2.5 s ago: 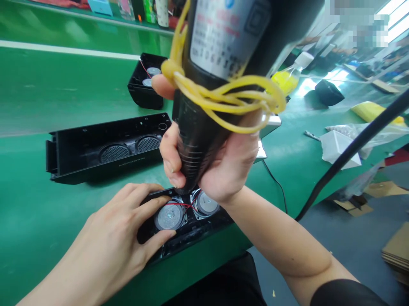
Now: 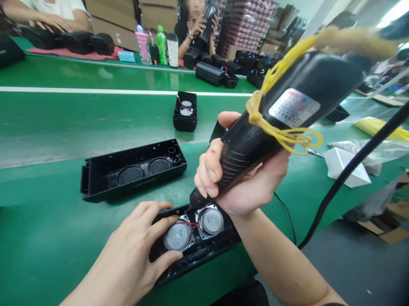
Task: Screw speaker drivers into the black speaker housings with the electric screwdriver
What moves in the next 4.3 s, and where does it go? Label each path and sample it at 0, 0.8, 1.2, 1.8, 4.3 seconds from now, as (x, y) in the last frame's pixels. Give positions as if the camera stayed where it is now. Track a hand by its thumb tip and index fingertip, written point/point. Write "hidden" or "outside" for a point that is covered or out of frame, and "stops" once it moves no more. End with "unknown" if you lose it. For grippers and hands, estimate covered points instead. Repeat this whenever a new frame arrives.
black electric screwdriver with yellow bands: (275, 119) (283, 121) (226, 137) (215, 136) (368, 98)
right hand: (289, 123)/(224, 118) (306, 125)/(230, 118) (233, 133)/(187, 149) (238, 134)/(180, 135) outside/(315, 96)

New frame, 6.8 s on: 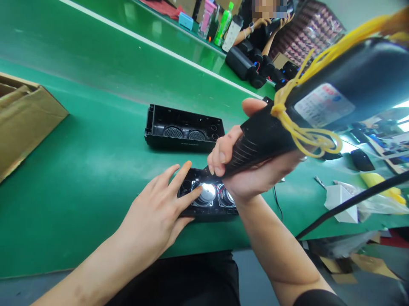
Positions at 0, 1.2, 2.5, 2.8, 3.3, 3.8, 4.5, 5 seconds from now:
black electric screwdriver with yellow bands: (297, 117) (273, 114) outside outside outside outside outside outside
left hand: (187, 209)/(201, 190) (188, 208)/(201, 190) (204, 210)/(221, 192) (219, 208)/(234, 194) (217, 205)/(233, 194) stops

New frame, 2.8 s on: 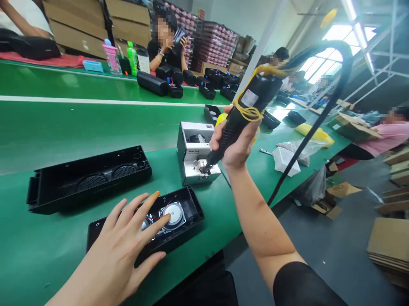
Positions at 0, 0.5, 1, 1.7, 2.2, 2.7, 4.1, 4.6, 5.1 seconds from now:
black electric screwdriver with yellow bands: (244, 114) (252, 113) (248, 112) (246, 114) (255, 120) hidden (218, 192) (220, 202) (272, 122)
right hand: (262, 117)/(224, 112) (268, 111)/(231, 106) (264, 113)/(228, 108) (270, 115)/(225, 111) (265, 123)/(230, 112) unknown

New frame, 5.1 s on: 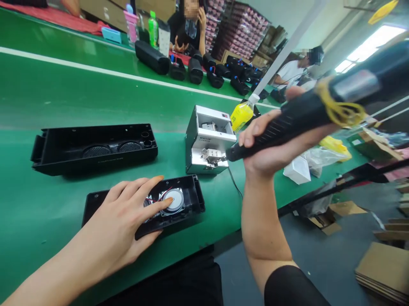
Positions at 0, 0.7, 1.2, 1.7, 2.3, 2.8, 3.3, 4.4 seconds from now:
black electric screwdriver with yellow bands: (316, 108) (277, 105) (309, 124) (191, 187) (184, 185) (168, 233) hidden (292, 120)
black speaker housing with two silver drivers: (146, 208) (146, 207) (151, 206) (154, 203) (156, 203) (155, 205) (153, 205) (147, 207)
left hand: (154, 217)/(170, 202) (154, 219)/(171, 201) (146, 224)/(166, 202) (149, 225)/(167, 203) (149, 225)/(167, 204) (152, 227)/(166, 207) (151, 226)/(168, 208) (141, 219)/(165, 201)
right hand: (283, 101)/(232, 98) (306, 118)/(254, 94) (360, 101)/(271, 110) (195, 195)/(163, 161) (189, 195)/(170, 160) (178, 273)/(141, 200) unknown

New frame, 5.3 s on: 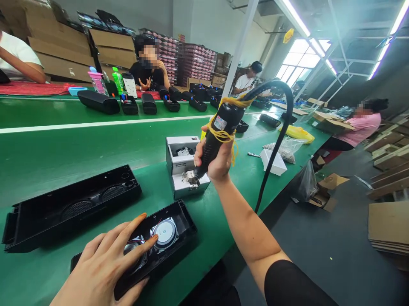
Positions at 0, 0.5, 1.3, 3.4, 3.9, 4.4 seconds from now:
black electric screwdriver with yellow bands: (219, 133) (221, 140) (147, 211) (226, 123) (211, 133) (214, 142)
black speaker housing with two silver drivers: (139, 249) (139, 254) (141, 251) hidden hidden (135, 258)
left hand: (136, 267)/(155, 238) (127, 275)/(144, 238) (125, 284)/(133, 256) unknown
right hand: (230, 136)/(201, 132) (234, 142)/(201, 135) (159, 220)/(123, 204) (242, 123)/(208, 118) (222, 135)/(195, 130) (228, 142)/(195, 136)

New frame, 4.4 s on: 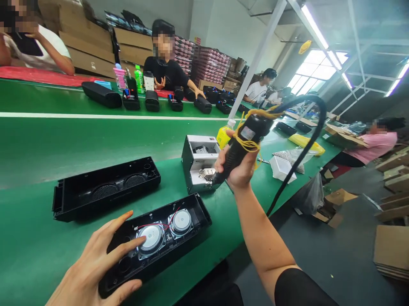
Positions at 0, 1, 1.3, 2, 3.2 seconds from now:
black electric screwdriver with yellow bands: (243, 142) (134, 203) (135, 201) (105, 239) (243, 179)
black speaker housing with two silver drivers: (155, 241) (162, 235) (164, 235) (164, 235) (51, 180)
left hand: (134, 268)/(141, 239) (145, 272)/(146, 245) (145, 271)/(144, 246) (146, 273)/(147, 247) outside
right hand: (260, 143)/(223, 136) (151, 208)/(102, 201) (140, 211)/(109, 202) (111, 270)/(71, 249) (244, 165)/(239, 167)

